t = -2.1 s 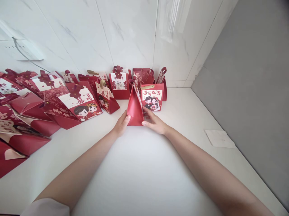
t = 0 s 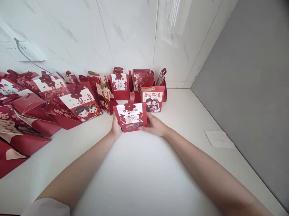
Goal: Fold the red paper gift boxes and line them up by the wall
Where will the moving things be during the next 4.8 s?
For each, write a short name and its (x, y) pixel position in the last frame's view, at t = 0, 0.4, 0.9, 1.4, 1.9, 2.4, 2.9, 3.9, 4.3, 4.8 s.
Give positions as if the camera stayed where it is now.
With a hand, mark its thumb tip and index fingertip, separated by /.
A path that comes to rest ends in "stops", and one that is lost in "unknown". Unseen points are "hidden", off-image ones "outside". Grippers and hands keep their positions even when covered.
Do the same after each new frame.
red window gift box with white wedding label: (131, 116) (132, 114) (133, 114) (133, 114) (132, 114) (132, 114) (132, 114) (132, 120) (132, 126) (136, 130)
left hand: (114, 111)/(125, 106) (120, 112)/(130, 109) stops
right hand: (140, 129)/(140, 112) (140, 128)/(140, 112) (140, 129)/(140, 112) (140, 129)/(140, 112) (140, 128)/(140, 112) (140, 128)/(140, 112) (140, 128)/(140, 112) (143, 119)/(147, 105) (136, 114)/(135, 108) (145, 115)/(144, 116)

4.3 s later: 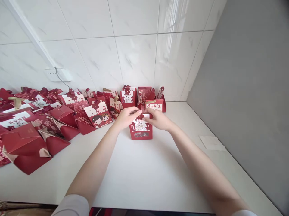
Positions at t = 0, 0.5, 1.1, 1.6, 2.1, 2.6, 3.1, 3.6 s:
red window gift box with white wedding label: (141, 126) (144, 128) (144, 128) (145, 129) (145, 131) (146, 132) (146, 132) (136, 141)
left hand: (143, 111)/(142, 113) (142, 117)/(143, 117) (142, 117)/(141, 117) (144, 119)/(142, 119) (144, 121)/(141, 121) (147, 120)/(146, 122) (146, 123)/(143, 126) (122, 111)/(126, 111)
right hand: (144, 118)/(143, 114) (150, 118)/(150, 119) (148, 117)/(148, 118) (150, 118)/(148, 117) (145, 120)/(148, 119) (145, 116)/(145, 117) (148, 115)/(146, 118) (161, 124)/(157, 122)

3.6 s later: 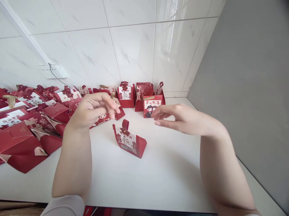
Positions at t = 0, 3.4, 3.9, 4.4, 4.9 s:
red gift box with cartoon faces and flower clasp: (98, 119) (98, 119) (104, 120) (107, 121) (149, 125)
right hand: (157, 122)/(153, 120) (198, 97)/(196, 99) (192, 102)/(187, 104) (180, 109)/(176, 110) (157, 117)/(155, 114)

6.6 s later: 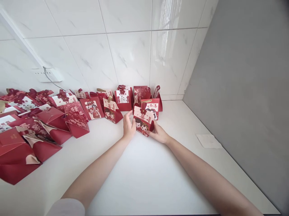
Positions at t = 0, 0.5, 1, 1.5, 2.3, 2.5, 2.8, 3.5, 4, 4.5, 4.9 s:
red gift box with cartoon faces and flower clasp: (143, 121) (140, 120) (143, 116) (177, 101) (169, 106) stops
red window gift box with white wedding label: (123, 99) (123, 99) (126, 99) (123, 99) (149, 116) (148, 110) (149, 114) stops
red gift box with cream flap and gold ribbon: (112, 112) (108, 116) stops
left hand: (135, 119)/(133, 112) (127, 115)/(116, 110) (124, 105)/(119, 104) (124, 105)/(114, 105) (138, 120)/(138, 115) (134, 123)/(131, 114) (137, 123)/(142, 118) (140, 120)/(139, 114) (138, 119)/(142, 114) stops
right hand: (146, 131)/(148, 118) (145, 131)/(146, 121) (146, 127)/(150, 121) (178, 111)/(181, 108) (158, 119)/(152, 114) (156, 121)/(153, 114) (150, 129)/(146, 121) (154, 120)/(153, 114) (152, 119)/(151, 117) (154, 117)/(151, 117) (154, 118)/(152, 116)

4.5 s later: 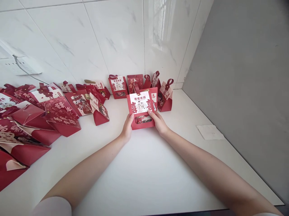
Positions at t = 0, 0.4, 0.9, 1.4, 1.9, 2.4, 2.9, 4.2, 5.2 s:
red window gift box with white wedding label: (141, 110) (142, 110) (144, 118) (141, 122) (142, 122) (142, 122) (141, 123) (139, 126) (145, 127)
left hand: (133, 114)/(138, 109) (133, 114)/(138, 109) (136, 119)/(135, 112) (140, 121)/(135, 109) (139, 120)/(137, 108) (141, 119)/(138, 109) (140, 112)/(139, 113) (141, 113)/(141, 113) (140, 118)/(134, 110)
right hand: (149, 111)/(147, 110) (150, 111)/(147, 109) (151, 115)/(157, 102) (146, 120)/(145, 107) (146, 118)/(143, 107) (145, 117)/(143, 108) (144, 114)/(145, 112) (145, 114)/(140, 109) (147, 111)/(148, 106)

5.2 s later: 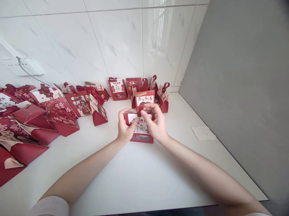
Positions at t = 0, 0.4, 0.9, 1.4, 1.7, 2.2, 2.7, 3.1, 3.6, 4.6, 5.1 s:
red window gift box with white wedding label: (141, 127) (138, 117) (140, 114) (140, 115) (140, 115) (139, 115) (140, 113) (137, 112) (140, 115) (141, 114) (141, 110)
left hand: (137, 119)/(132, 111) (130, 114)/(135, 110) (130, 114)/(136, 111) (130, 114)/(135, 111) (131, 114)/(136, 111) (131, 114)/(136, 111) (133, 115)/(136, 111) (125, 113)/(132, 111) unknown
right hand: (144, 112)/(145, 107) (144, 119)/(142, 110) (146, 117)/(143, 110) (146, 118)/(144, 111) (146, 118)/(144, 111) (146, 118)/(144, 111) (147, 114)/(144, 109) (149, 115)/(140, 112) (144, 120)/(141, 108) (146, 119)/(141, 107) (148, 113)/(148, 111)

